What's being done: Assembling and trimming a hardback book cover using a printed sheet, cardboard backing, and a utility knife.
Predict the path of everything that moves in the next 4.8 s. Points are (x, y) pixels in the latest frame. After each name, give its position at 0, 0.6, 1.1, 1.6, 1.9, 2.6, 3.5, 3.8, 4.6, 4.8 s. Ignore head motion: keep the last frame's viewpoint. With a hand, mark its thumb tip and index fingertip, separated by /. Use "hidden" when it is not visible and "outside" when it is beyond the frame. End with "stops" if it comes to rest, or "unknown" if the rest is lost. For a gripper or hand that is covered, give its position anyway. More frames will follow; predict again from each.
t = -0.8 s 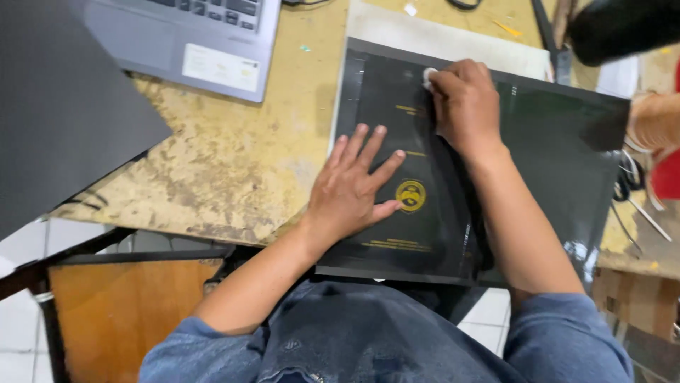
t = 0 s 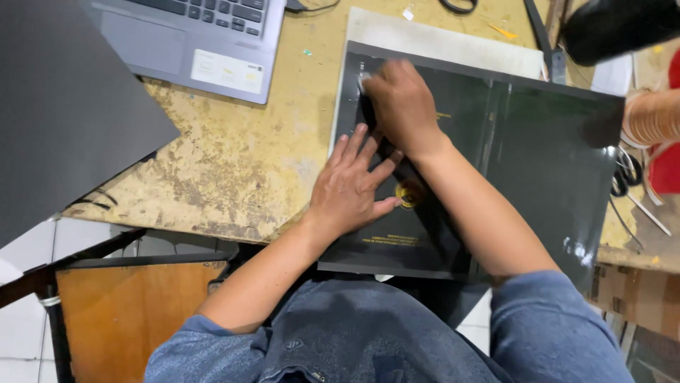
small white cloth wad: (363, 82) (475, 70) (483, 78) (480, 99) (456, 185) (458, 113) (436, 129) (435, 159) (428, 133) (428, 131)
left hand: (397, 197)/(398, 153) (397, 200)/(400, 150) (399, 196)/(399, 146) (397, 196)/(398, 146) (395, 196)/(395, 145) (395, 188)/(399, 144) (397, 188)/(394, 136) (390, 197)/(389, 143) (391, 205)/(388, 150) (391, 207)/(389, 151)
right hand: (372, 84)/(369, 82) (475, 79)/(476, 86) (486, 92)/(484, 91) (482, 112)/(480, 110) (460, 195)/(457, 186) (465, 128)/(461, 120) (444, 139)/(438, 135) (437, 174)/(438, 158) (437, 139)/(430, 126) (435, 138)/(430, 127)

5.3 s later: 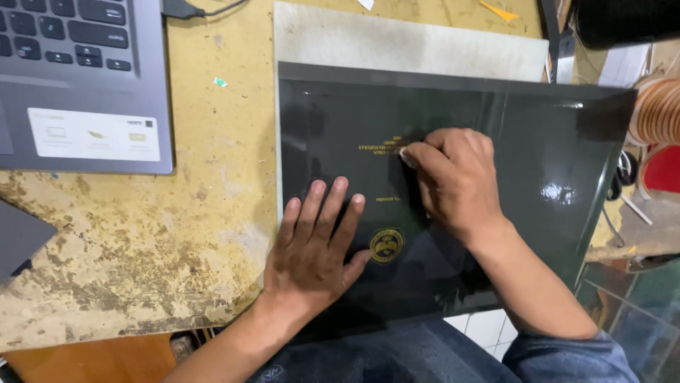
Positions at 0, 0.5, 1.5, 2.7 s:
small white cloth wad: (405, 154) (407, 183) (367, 304) (480, 224)
left hand: (367, 252)/(357, 196) (367, 249)/(359, 196) (388, 210)/(394, 167) (380, 205)/(384, 157)
right hand: (416, 165)/(408, 153) (416, 187)/(411, 174) (379, 311)/(366, 302) (482, 235)/(477, 232)

